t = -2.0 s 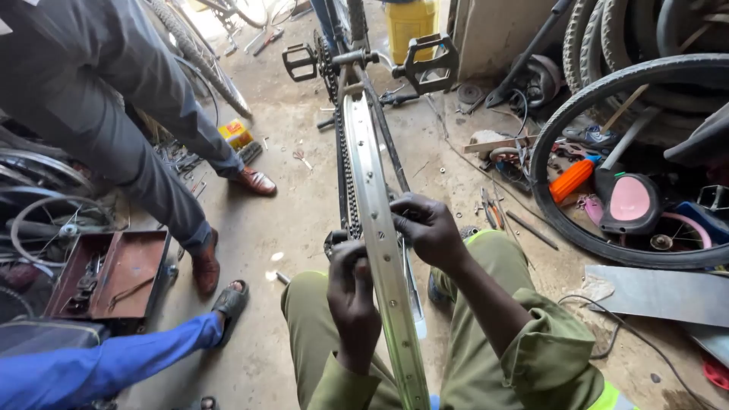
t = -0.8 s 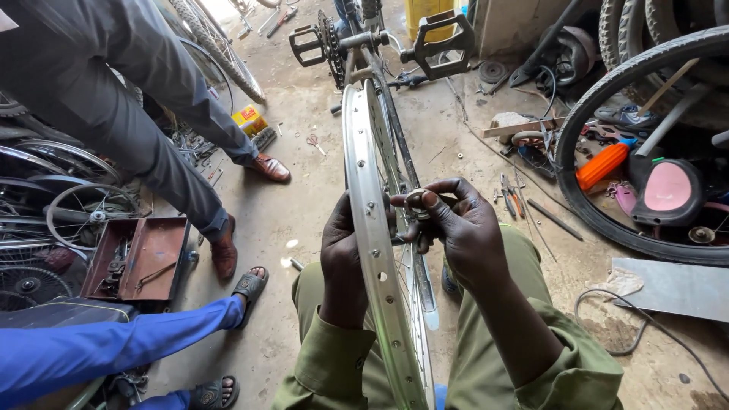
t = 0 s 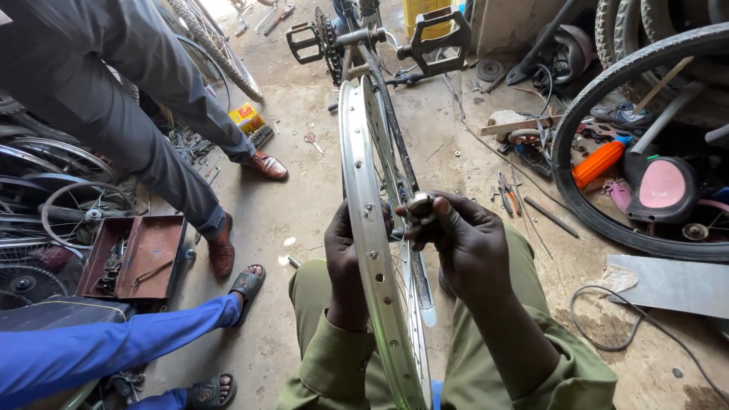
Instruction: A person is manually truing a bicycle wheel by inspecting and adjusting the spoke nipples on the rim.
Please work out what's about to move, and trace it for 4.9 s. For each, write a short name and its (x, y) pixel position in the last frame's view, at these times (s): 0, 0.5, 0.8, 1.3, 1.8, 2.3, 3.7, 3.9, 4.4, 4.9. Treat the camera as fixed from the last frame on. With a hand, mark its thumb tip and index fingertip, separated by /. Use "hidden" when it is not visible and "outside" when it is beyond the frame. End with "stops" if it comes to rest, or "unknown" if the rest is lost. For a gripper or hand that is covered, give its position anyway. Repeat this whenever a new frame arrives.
silver spoked bicycle wheel without tire: (378, 245) (376, 241) (373, 237) (367, 240) (374, 234) (379, 239) (386, 232) (387, 231) (389, 228) (385, 225)
small round metal spoke wrench: (418, 207) (393, 205) (390, 209) (381, 205) hidden hidden hidden hidden hidden hidden
left hand: (376, 220)/(368, 206) (372, 216)/(371, 201) (366, 219)/(369, 203) (361, 218)/(374, 205) (351, 221)/(383, 218) (370, 201)/(390, 226) (390, 228)/(413, 231) (378, 239)/(396, 223) (376, 230)/(404, 215) (390, 230)/(416, 233)
right hand: (442, 203)/(425, 197) (380, 228)/(391, 206) (377, 232)/(382, 209) (366, 223)/(366, 210) (368, 229)/(361, 199) (358, 253)/(364, 221) (404, 283)/(376, 229) (363, 256)/(388, 243) (379, 249)/(386, 234) (375, 277)/(376, 249)

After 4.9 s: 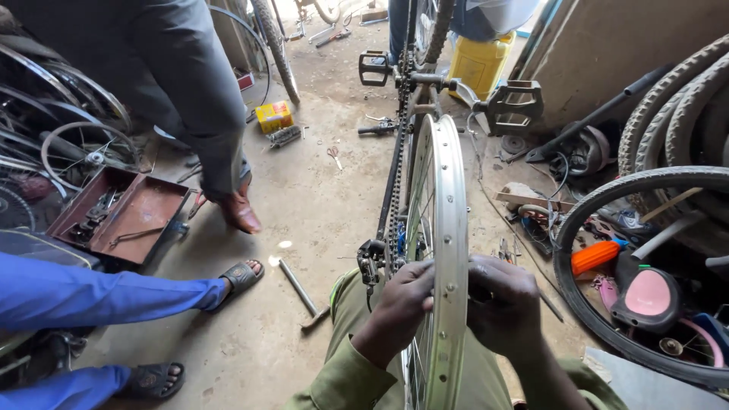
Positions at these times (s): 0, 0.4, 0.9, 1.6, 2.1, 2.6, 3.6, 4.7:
silver spoked bicycle wheel without tire: (445, 260) (444, 267) (446, 268) (452, 288) (453, 298) (448, 289) (448, 292) (449, 271)
left hand: (443, 265)/(466, 275) (437, 270)/(461, 271) (443, 272)/(462, 287) (455, 372)/(463, 328) (452, 289)/(460, 276) (445, 270)/(451, 240) (448, 338)/(452, 310) (445, 220)/(455, 208)
right hand: (433, 307)/(440, 280) (454, 315)/(438, 272) (450, 320)/(439, 270) (460, 267)/(454, 254) (487, 270)/(477, 267) (449, 276)/(446, 274) (473, 273)/(469, 260) (457, 237)/(465, 206)

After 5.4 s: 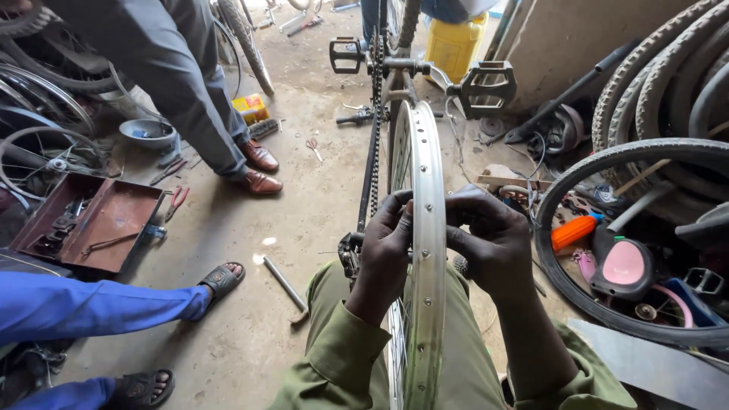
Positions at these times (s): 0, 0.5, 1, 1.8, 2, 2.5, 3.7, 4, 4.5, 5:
silver spoked bicycle wheel without tire: (426, 251) (425, 244) (428, 242) (423, 237) (423, 238) (423, 247) (428, 260) (428, 266) (436, 249) (431, 242)
left hand: (411, 201)/(423, 192) (416, 213)/(430, 212) (422, 197)/(436, 204) (411, 228)/(434, 219) (413, 228)/(430, 226) (400, 227)/(418, 221) (405, 237)/(430, 242) (429, 235)/(446, 261) (425, 279)/(445, 250) (434, 240)/(454, 238)
right hand: (430, 231)/(439, 210) (419, 213)/(436, 214) (420, 228)/(424, 209) (424, 250)/(431, 229) (417, 238)/(442, 219) (408, 230)/(427, 227) (414, 244)/(433, 251) (419, 282)/(430, 251) (399, 286)/(408, 236) (415, 281)/(423, 228)

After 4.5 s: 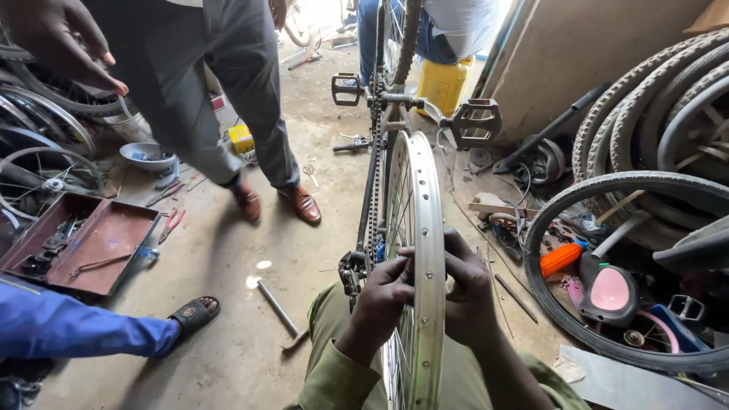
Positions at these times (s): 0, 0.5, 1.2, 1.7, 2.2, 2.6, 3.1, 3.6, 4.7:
silver spoked bicycle wheel without tire: (425, 268) (420, 261) (414, 269) (418, 269) (418, 274) (420, 269) (418, 278) stops
small round metal spoke wrench: hidden hidden hidden hidden hidden (453, 293) (444, 279) (436, 267) (441, 281)
left hand: (415, 297)/(433, 269) (423, 260)/(441, 258) (405, 256)/(420, 274) (409, 254)/(428, 272) (427, 269)/(437, 284) (412, 272)/(432, 270) (402, 247)/(427, 253) (399, 286)/(405, 276) (414, 299)/(420, 282)
right hand: (392, 300)/(400, 254) (407, 296)/(413, 248) (410, 298)/(395, 255) (436, 290)/(430, 253) (431, 305)/(431, 286) (424, 301)/(426, 267) (419, 270)/(424, 271) (440, 268)/(435, 264) (436, 285)/(435, 264)

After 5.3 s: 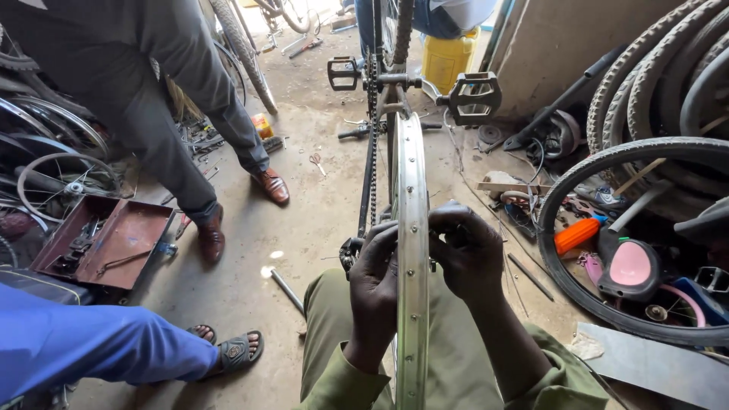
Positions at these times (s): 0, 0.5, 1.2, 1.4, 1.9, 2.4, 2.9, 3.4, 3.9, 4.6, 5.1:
silver spoked bicycle wheel without tire: (412, 257) (412, 251) (413, 249) (408, 253) (418, 251) (413, 248) (418, 243) (416, 243) (414, 250) (414, 262) (412, 262)
left hand: (408, 251)/(415, 229) (412, 252)/(415, 230) (404, 216)/(414, 209) (394, 215)/(399, 210) (402, 221)/(424, 219) (390, 222)/(417, 224) (394, 223)/(422, 221) (403, 221)/(428, 220) (409, 272)/(414, 256) (405, 223)/(411, 211) (408, 231)/(409, 220)
right hand: (422, 245)/(430, 226) (424, 245)/(430, 227) (414, 242)/(420, 227) (410, 243)/(416, 218) (408, 212)/(418, 216) (409, 208)/(416, 233) (404, 221)/(430, 229) (409, 232)/(417, 212) (425, 205)/(417, 196) (414, 226)/(416, 227) (415, 225)/(421, 214)

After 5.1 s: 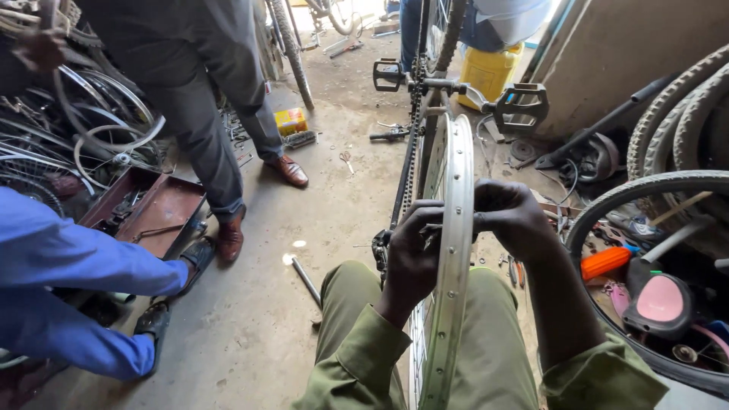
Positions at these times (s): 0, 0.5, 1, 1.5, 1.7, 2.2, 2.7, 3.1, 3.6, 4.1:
silver spoked bicycle wheel without tire: (451, 257) (452, 253) (457, 263) (456, 279) (454, 271) (453, 265) (453, 265) (453, 265) (453, 265) (452, 253)
small round metal spoke wrench: hidden hidden hidden (484, 264) (484, 287) (471, 330) (467, 334) (457, 330) (463, 324) (462, 322)
left hand: (456, 224)/(459, 213) (445, 214)/(459, 204) (453, 212)/(452, 203) (436, 302)/(436, 255) (416, 326)/(434, 275) (401, 336)/(415, 336) (408, 330)/(414, 326) (409, 350)/(408, 305) (473, 323)/(433, 248) (469, 315)/(434, 247)
right hand: (459, 221)/(466, 211) (460, 230)/(465, 223) (443, 232)/(453, 240) (491, 265)/(486, 259) (496, 286)/(489, 285) (470, 321)/(466, 322) (465, 323)/(465, 327) (456, 327)/(456, 331) (463, 320)/(463, 322) (464, 318)/(462, 313)

